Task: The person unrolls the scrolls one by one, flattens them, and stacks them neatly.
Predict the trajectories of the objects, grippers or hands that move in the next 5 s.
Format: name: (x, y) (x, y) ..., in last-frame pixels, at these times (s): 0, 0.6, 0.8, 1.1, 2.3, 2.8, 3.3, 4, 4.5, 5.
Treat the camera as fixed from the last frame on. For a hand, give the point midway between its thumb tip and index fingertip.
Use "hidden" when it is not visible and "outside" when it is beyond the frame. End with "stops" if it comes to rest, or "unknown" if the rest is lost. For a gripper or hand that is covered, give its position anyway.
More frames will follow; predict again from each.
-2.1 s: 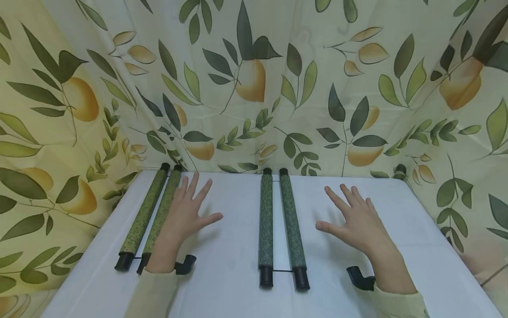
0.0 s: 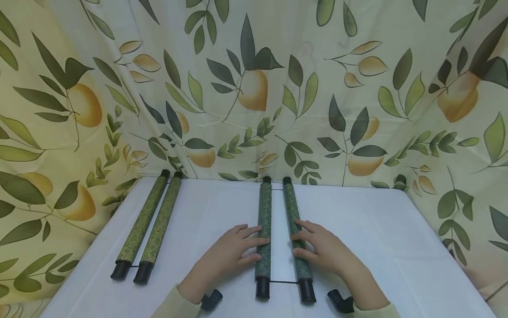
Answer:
left hand: (275, 248) (275, 247) (273, 249) (271, 248) (267, 243) (265, 242) stops
right hand: (301, 245) (303, 246) (306, 244) (306, 244) (311, 243) (313, 244) (315, 243) (319, 245) (319, 249) (324, 246)

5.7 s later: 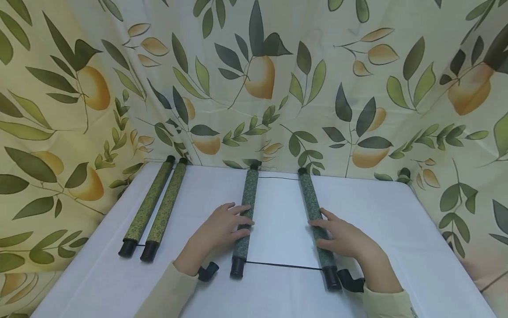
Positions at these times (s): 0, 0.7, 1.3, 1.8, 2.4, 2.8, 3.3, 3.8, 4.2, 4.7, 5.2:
left hand: (260, 227) (256, 225) (257, 225) (253, 225) (252, 224) (251, 224) (251, 223) (249, 223) stops
right hand: (320, 233) (321, 233) (324, 233) (324, 233) (327, 231) (330, 233) (335, 233) (336, 235) (337, 234) stops

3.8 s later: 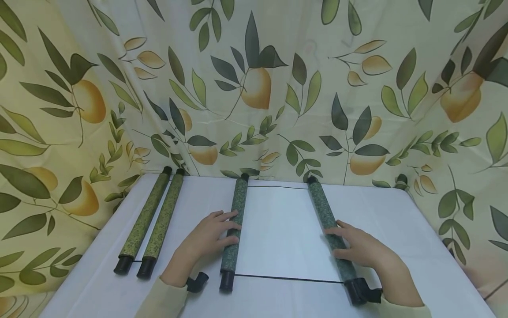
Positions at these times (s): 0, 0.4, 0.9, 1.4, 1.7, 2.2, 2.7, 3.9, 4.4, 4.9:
left hand: (248, 234) (248, 233) (247, 232) (246, 235) (245, 238) (243, 237) (241, 238) (238, 239) (235, 236) (233, 237)
right hand: (337, 243) (338, 243) (340, 242) (341, 242) (343, 244) (345, 244) (348, 246) (351, 249) (358, 246) (357, 248)

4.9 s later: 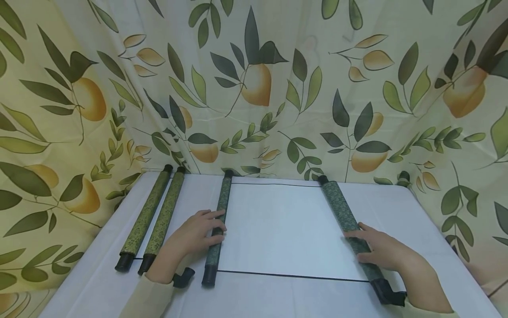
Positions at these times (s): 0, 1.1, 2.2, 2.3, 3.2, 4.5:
left hand: (234, 235) (229, 234) (224, 234) (223, 235) (219, 236) (187, 212)
right hand: (358, 246) (366, 242) (375, 243) (374, 244) (382, 244) (306, 234)

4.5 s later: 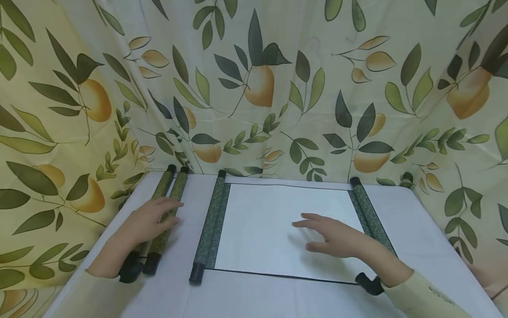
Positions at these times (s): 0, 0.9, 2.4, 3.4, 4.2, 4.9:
yellow-green scroll: (163, 213) (163, 213) (178, 214) (227, 207) (258, 209) (273, 208)
left hand: (190, 212) (161, 211) (184, 212) (233, 201) (263, 203) (278, 203)
right hand: (308, 235) (183, 215) (185, 213) (235, 206) (267, 206) (283, 205)

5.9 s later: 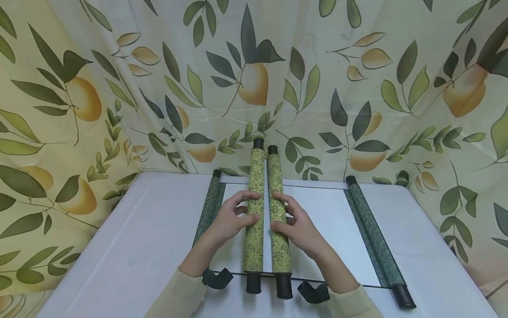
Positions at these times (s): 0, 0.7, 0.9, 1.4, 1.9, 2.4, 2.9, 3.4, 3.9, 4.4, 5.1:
left hand: (268, 206) (268, 206) (267, 206) (267, 205) (265, 204) (265, 204) (264, 203) (262, 202) (261, 200) stops

